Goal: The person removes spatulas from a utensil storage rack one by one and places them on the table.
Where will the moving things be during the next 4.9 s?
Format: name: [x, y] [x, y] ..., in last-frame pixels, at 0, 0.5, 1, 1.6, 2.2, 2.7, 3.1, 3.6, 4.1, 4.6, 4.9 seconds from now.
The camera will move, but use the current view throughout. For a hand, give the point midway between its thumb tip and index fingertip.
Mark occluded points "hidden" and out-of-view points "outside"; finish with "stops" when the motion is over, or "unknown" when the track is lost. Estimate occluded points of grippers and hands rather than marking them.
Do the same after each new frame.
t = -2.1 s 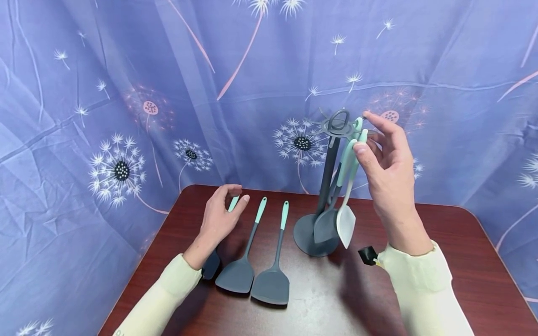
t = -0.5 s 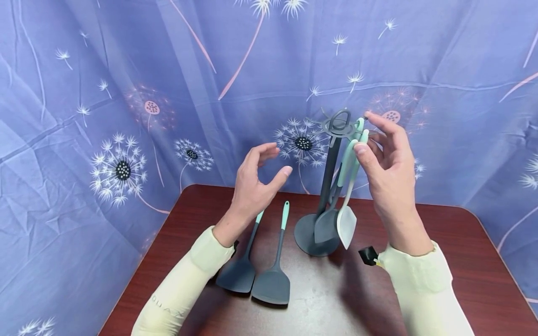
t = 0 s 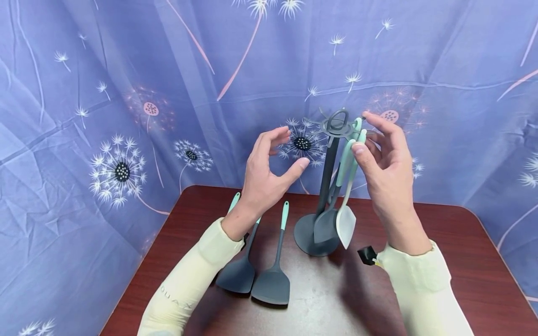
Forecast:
left hand: [300, 144] [312, 136] [321, 130] stops
right hand: [364, 130] [364, 131] [364, 131] [363, 130] [363, 130] [364, 128] [373, 125] [374, 136] [362, 150] [359, 155] [358, 159]

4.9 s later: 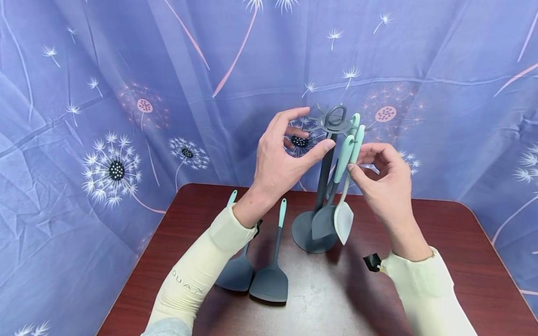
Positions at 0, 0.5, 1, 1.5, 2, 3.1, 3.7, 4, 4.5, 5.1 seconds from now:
white spatula with mint handle: [346, 187] [346, 186] [346, 186] [348, 185] [351, 184] [372, 188] [381, 196] [388, 201] [397, 207] [408, 212]
right hand: [356, 156] [354, 162] [355, 162] [356, 161] [361, 159] [384, 163] [391, 169] [394, 171] [404, 177] [414, 180]

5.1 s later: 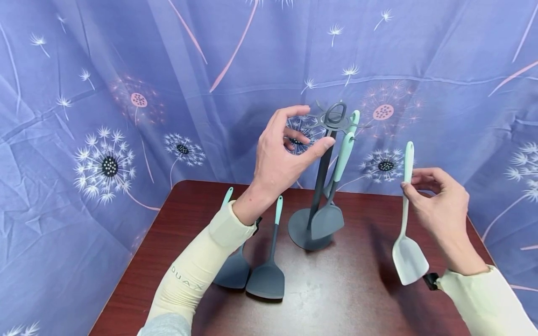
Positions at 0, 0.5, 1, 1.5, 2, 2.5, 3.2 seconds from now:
white spatula with mint handle: [405, 210] [414, 217] [421, 223] [430, 229] [438, 237] [446, 245] [451, 258]
right hand: [411, 178] [416, 182] [421, 185] [427, 192] [431, 198] [435, 206] [437, 218]

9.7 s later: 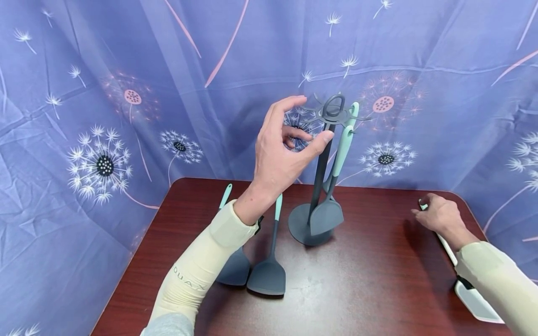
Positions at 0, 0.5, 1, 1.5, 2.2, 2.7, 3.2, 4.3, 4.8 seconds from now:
right hand: [422, 208] [407, 202] [390, 196] [377, 190] [374, 186] [374, 184] [357, 161] [343, 145] [344, 147]

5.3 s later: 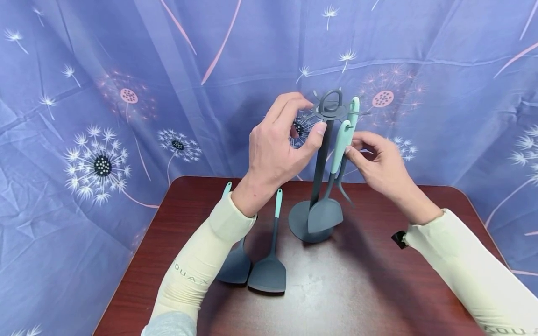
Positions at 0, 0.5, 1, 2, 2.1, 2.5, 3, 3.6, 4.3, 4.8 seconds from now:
gray spatula with mint handle: [344, 158] [343, 159] [350, 157] [366, 156] [370, 158] [386, 166] [401, 178] [410, 193] [418, 215] [420, 228]
right hand: [347, 144] [346, 144] [350, 142] [369, 139] [372, 140] [389, 151] [405, 159] [412, 171] [414, 187] [415, 199]

